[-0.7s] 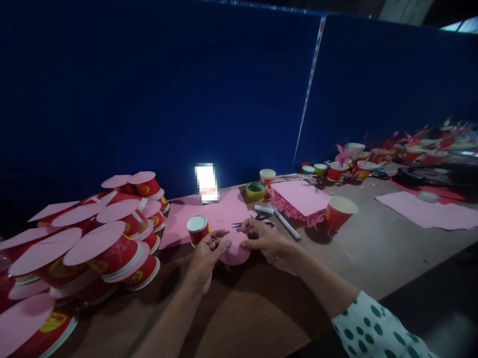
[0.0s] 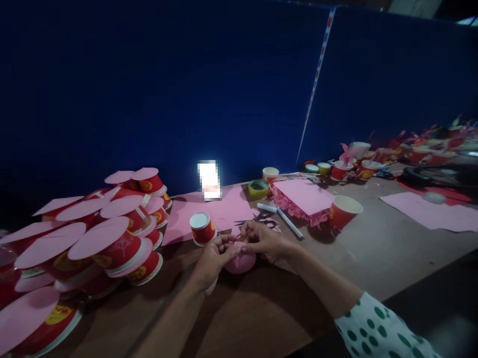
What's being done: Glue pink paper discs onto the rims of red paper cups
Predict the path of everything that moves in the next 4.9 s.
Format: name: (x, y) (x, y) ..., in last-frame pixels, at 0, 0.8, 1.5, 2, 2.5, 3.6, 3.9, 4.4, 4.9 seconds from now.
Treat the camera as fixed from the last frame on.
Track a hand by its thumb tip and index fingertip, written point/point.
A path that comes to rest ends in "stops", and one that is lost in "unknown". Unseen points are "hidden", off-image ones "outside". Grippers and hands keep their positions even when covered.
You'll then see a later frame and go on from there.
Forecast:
pink paper disc: (240, 258) (240, 260) (239, 258) (238, 260) (238, 256) (238, 255) (235, 268) (226, 260) (221, 260)
black scissors: (261, 223) (261, 223) (261, 223) (261, 223) (261, 223) (261, 223) (257, 221) (267, 216) (248, 246)
left hand: (243, 249)/(236, 238) (242, 247)/(241, 246) (240, 246)/(242, 242) (241, 246)/(239, 247) (243, 251)/(240, 246) (238, 241)/(237, 244) (239, 252)/(238, 250) (225, 250)/(226, 249) (223, 248)/(224, 246)
right hand: (242, 251)/(243, 237) (240, 250)/(241, 240) (241, 247)/(242, 237) (240, 242)/(240, 238) (240, 241)/(241, 232) (264, 198)/(263, 207) (267, 221)/(263, 219) (269, 215)/(263, 211) (255, 257)/(241, 243)

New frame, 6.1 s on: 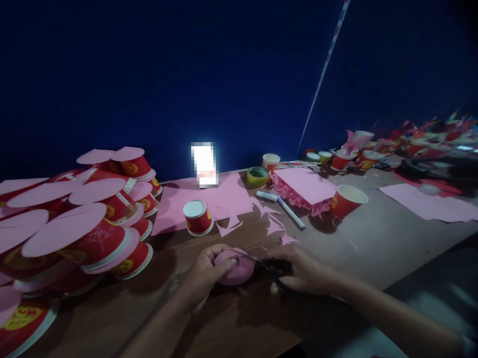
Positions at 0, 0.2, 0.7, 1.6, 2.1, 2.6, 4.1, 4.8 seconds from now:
pink paper disc: (235, 266) (235, 268) (236, 269) (236, 270) (235, 269) (227, 263) (236, 260) (236, 255)
black scissors: (263, 264) (262, 264) (262, 266) (265, 269) (275, 253) (273, 217) (250, 228) (265, 223)
left hand: (239, 260)/(242, 254) (240, 259)/(242, 254) (240, 259)/(241, 255) (240, 260)/(240, 256) (238, 257)/(236, 257) (230, 247)/(229, 242) (236, 252)/(230, 235) (215, 234)/(202, 221)
right hand: (271, 290)/(261, 273) (270, 294)/(265, 277) (269, 289)/(265, 278) (277, 286)/(268, 284) (273, 267)/(269, 259) (278, 221)/(269, 210) (265, 240)/(252, 217) (245, 248)/(237, 236)

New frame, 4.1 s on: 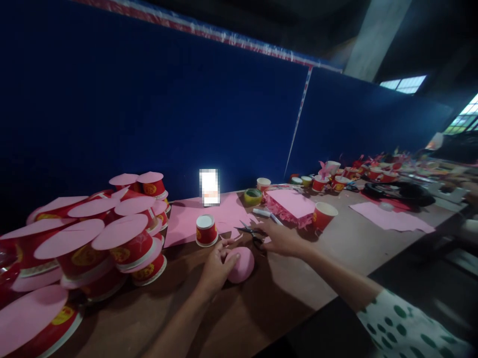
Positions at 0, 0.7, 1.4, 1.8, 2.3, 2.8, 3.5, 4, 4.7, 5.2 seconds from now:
red paper cup: (206, 230) (207, 229) (206, 230) (206, 237) (206, 241) (208, 242) (211, 248) stops
small white glue bottle: (261, 213) (261, 213) (258, 210) (255, 209) (244, 222) (248, 224) (247, 235) (245, 239) (241, 231) (242, 231)
left hand: (242, 252)/(236, 242) (226, 239)/(213, 230) (213, 235)/(198, 220) (215, 240)/(199, 225) (215, 243)/(203, 228) (218, 243)/(205, 231) (221, 250)/(205, 237) (220, 249)/(206, 236) (219, 252)/(206, 232) (219, 251)/(199, 230)
right hand: (263, 245)/(252, 228) (248, 251)/(241, 243) (262, 211)/(258, 208) (259, 210)/(254, 207) (243, 220)/(240, 220) (248, 219)/(245, 223) (248, 221)/(238, 235) (248, 233)/(239, 239) (242, 233)/(238, 230) (243, 224)/(235, 230)

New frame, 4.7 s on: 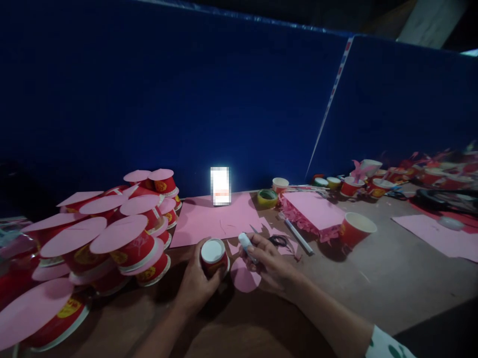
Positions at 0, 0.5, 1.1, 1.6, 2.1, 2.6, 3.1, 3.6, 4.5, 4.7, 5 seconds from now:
small white glue bottle: (246, 245) (248, 243) (236, 264) (230, 279) (251, 256) (226, 241) (222, 246) (223, 246) (225, 253) (229, 245) (229, 240)
left hand: (223, 263)/(211, 238) (223, 261)/(204, 235) (232, 269)/(231, 257) (238, 282)/(245, 280) (210, 269)/(191, 250) (216, 261)/(207, 242) (217, 261)/(208, 241) (217, 261)/(207, 242) (219, 262)/(205, 245) stops
right hand: (248, 248)/(244, 243) (250, 238)/(240, 243) (243, 285)/(241, 262) (240, 299)/(236, 287) (253, 260)/(252, 254) (227, 248)/(225, 244) (222, 253)/(219, 247) (224, 254)/(220, 247) (227, 259)/(223, 256) (229, 250)/(229, 252) (227, 240)/(231, 252)

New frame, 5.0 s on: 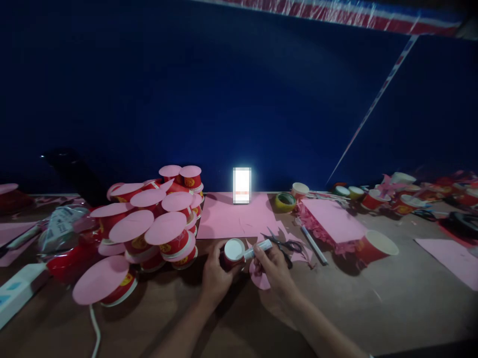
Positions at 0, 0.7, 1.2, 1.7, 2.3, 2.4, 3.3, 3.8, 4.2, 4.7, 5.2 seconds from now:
small white glue bottle: (259, 249) (258, 255) (255, 261) (255, 262) (255, 263) (260, 261) (269, 251) (266, 248) (260, 248) (251, 249) (249, 255)
right hand: (254, 246)/(256, 255) (254, 257)/(251, 254) (251, 264)/(248, 258) (250, 263)/(247, 259) (252, 265)/(249, 261) (254, 263)/(252, 258) (267, 253)/(265, 253) (261, 250)/(259, 247) (255, 250)/(254, 248) (247, 253)/(245, 251) (245, 259)/(242, 255)

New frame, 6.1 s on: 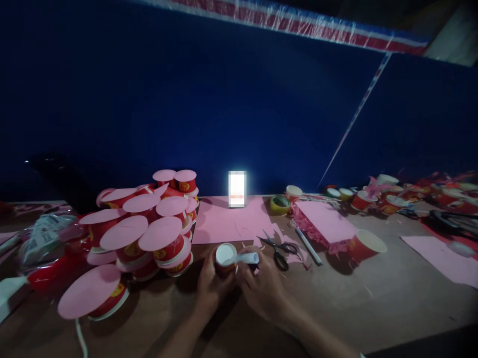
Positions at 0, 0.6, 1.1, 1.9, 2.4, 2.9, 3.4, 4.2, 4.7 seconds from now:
small white glue bottle: (248, 259) (248, 264) (252, 262) (254, 257) (249, 272) (250, 286) (283, 237) (307, 219) (296, 219)
left hand: (235, 265)/(225, 248) (234, 267)/(223, 247) (234, 267)/(223, 247) (234, 266)/(222, 246) (236, 265)/(225, 248) (235, 268)/(223, 246) (231, 266)/(219, 241) (228, 267)/(208, 240) (226, 277)/(209, 249)
right hand: (244, 261)/(241, 258) (243, 268)/(240, 265) (247, 265)/(246, 262) (250, 259)/(247, 258) (246, 274)/(237, 261) (247, 289)/(234, 280) (282, 239)/(284, 236) (299, 223)/(304, 223) (292, 220)/(294, 222)

